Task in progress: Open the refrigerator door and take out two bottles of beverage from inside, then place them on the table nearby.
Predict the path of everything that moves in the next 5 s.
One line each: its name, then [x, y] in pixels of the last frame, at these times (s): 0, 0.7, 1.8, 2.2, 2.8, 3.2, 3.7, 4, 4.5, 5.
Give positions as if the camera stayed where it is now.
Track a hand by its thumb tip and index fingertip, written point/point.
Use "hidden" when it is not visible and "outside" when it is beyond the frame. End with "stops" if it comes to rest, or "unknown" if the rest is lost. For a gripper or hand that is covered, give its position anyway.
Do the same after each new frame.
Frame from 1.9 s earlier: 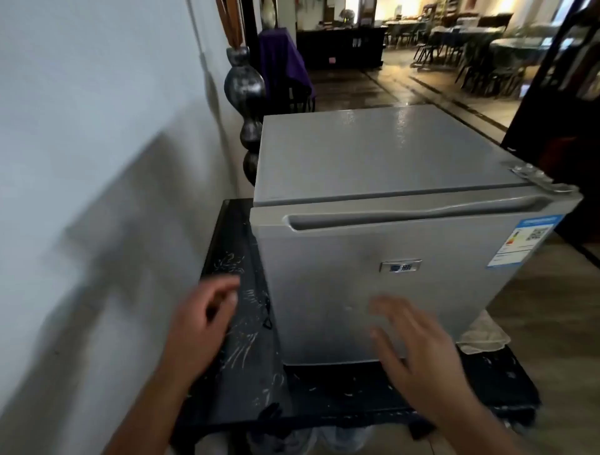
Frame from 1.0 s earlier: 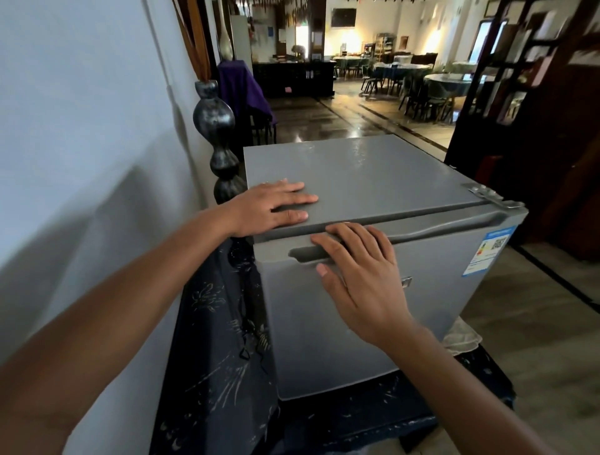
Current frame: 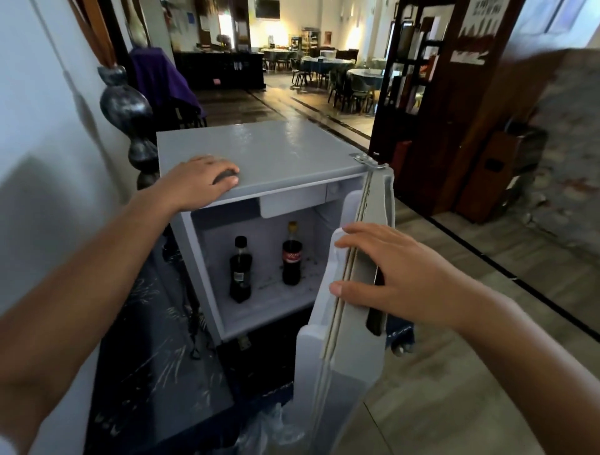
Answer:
gray refrigerator door: [349, 314] [453, 318] [481, 276] [407, 270] stops
dark beverage bottle with black cap: [241, 270] [241, 270] [241, 270] [241, 270] [241, 270] [238, 272] [236, 276] [254, 303] [212, 370] [119, 385]
cola bottle with yellow cap and red label: [292, 255] [292, 255] [292, 255] [292, 255] [292, 255] [293, 259] [297, 266] [301, 275] [270, 324] [185, 344]
left hand: [233, 180]/[234, 172] [265, 176]/[262, 164] [265, 179]/[258, 167] [263, 286]/[259, 270] [259, 260]/[247, 234] [254, 266]/[247, 239] [255, 274]/[249, 246] [272, 286]/[251, 255] [228, 350]/[195, 316] [122, 366]/[89, 340]
right hand: [330, 284]/[329, 244] [447, 276]/[493, 228] [467, 234]/[493, 204] [342, 299]/[343, 274] [289, 245]/[295, 221] [294, 254]/[298, 232] [297, 269]/[299, 251] [301, 271]/[306, 243] [267, 325]/[263, 283] [170, 345]/[168, 306]

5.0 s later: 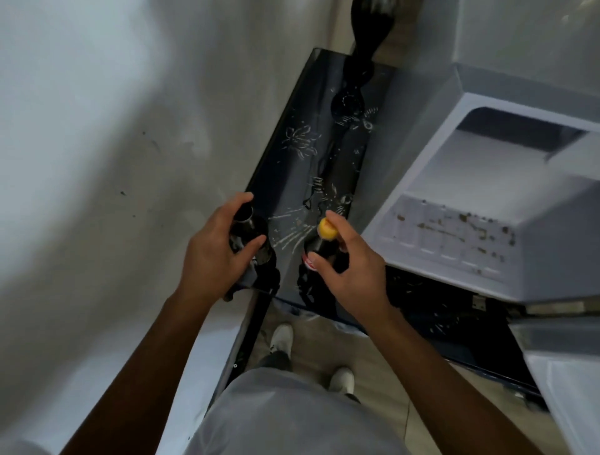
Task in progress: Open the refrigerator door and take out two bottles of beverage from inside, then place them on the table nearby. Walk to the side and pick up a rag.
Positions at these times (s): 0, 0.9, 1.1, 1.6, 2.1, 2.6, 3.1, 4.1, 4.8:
dark beverage bottle with black cap: [253, 240] [265, 199] [265, 197] [260, 200] [260, 200] hidden hidden hidden hidden
cola bottle with yellow cap and red label: [321, 248] [311, 204] [310, 204] [311, 208] [311, 208] [311, 208] hidden hidden hidden
left hand: [262, 241]/[247, 197] [273, 200]/[266, 165] [272, 202]/[267, 164] [276, 246]/[276, 245] [332, 395]/[325, 382] outside/[355, 442] outside outside outside
right hand: [311, 254]/[331, 211] [304, 203]/[323, 167] [305, 207]/[323, 169] [333, 284]/[336, 281] outside outside outside outside outside

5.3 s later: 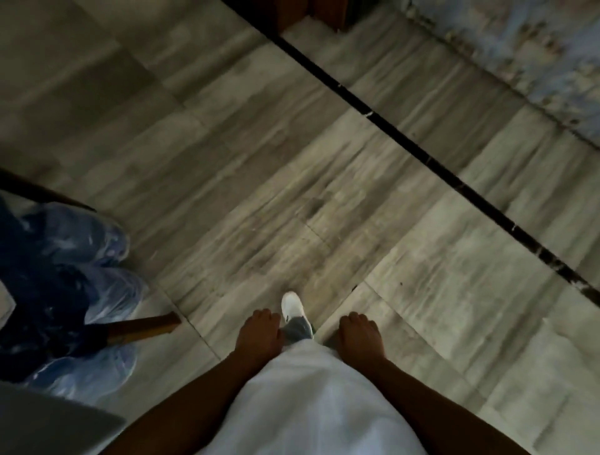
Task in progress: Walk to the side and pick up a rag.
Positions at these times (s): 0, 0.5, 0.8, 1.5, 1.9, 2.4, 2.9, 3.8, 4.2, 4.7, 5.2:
folded beige rag: [6, 305] [6, 305] [6, 305] [6, 305] [6, 305] [6, 305] outside [7, 309] [99, 354] outside outside
left hand: [280, 330]/[272, 327] [239, 252]/[233, 254] [207, 225]/[204, 233] [116, 219]/[123, 233] [75, 233]/[85, 247] [28, 267]/[36, 274] [16, 295]/outside outside [80, 364]/[45, 374] outside outside
right hand: [342, 332]/[345, 333] [292, 219]/[297, 217] [268, 197]/[272, 196] [117, 171]/[122, 172] [83, 183]/[91, 184] outside outside outside [8, 359]/[12, 375] outside outside

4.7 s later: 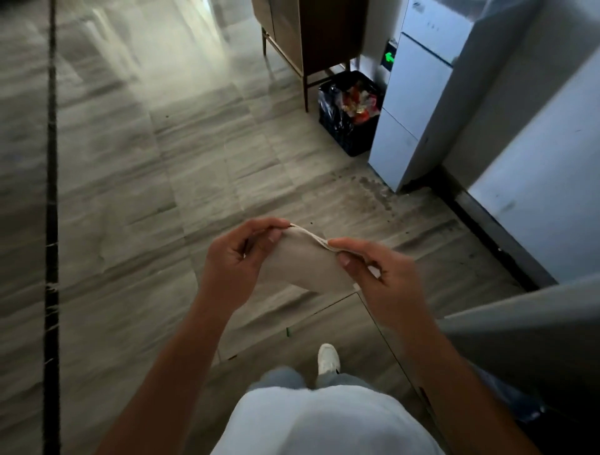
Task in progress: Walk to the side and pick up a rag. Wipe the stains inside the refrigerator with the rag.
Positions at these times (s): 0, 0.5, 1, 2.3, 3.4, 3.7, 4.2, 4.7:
folded beige rag: [302, 261] [298, 143] [386, 87] outside outside outside outside outside
left hand: [277, 233]/[286, 225] [284, 130]/[284, 120] [376, 58]/[382, 55] outside outside outside unknown
right hand: [343, 257]/[332, 240] [326, 130]/[320, 122] [416, 75]/[411, 67] outside outside outside outside outside

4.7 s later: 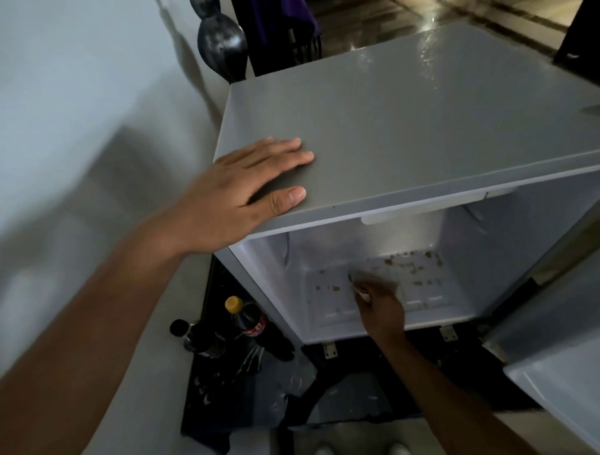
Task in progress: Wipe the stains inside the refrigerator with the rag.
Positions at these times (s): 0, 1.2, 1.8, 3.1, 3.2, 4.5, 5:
folded beige rag: [377, 286] [402, 286] [422, 296] [412, 267] [393, 273] [357, 311] [343, 279]
left hand: [298, 189]/[310, 150] [325, 184]/[342, 147] stops
right hand: [356, 295]/[355, 286] [379, 294]/[386, 274] [400, 304]/[406, 286] [392, 274]/[406, 264] [376, 284]/[384, 268] [336, 328]/[336, 307] [322, 288]/[328, 267]

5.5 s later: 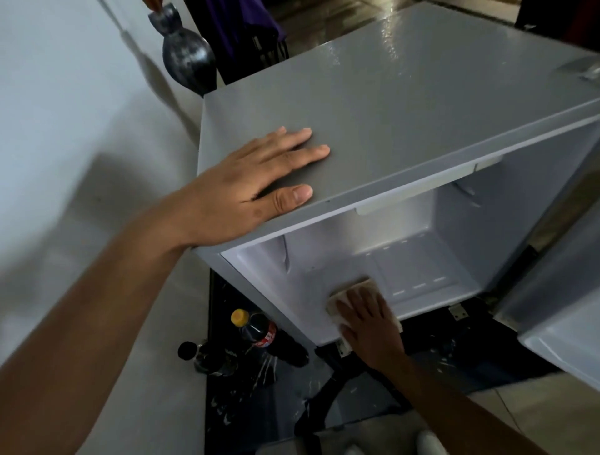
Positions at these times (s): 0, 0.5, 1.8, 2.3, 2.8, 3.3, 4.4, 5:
folded beige rag: [361, 305] [340, 277] [350, 242] [343, 249] [382, 230] [336, 230] [388, 207] [369, 216]
left hand: [307, 188]/[324, 144] [306, 187]/[319, 147] [306, 185]/[321, 148] [305, 185]/[322, 147] [312, 183]/[331, 148] [310, 183]/[330, 154] [308, 180]/[327, 149] [310, 179]/[328, 149]
right hand: [345, 332]/[343, 311] [327, 297]/[325, 283] [352, 239]/[362, 230] [327, 254]/[349, 241] [371, 226]/[390, 222] [319, 240]/[327, 220] [369, 206]/[392, 191] [350, 215]/[369, 200]

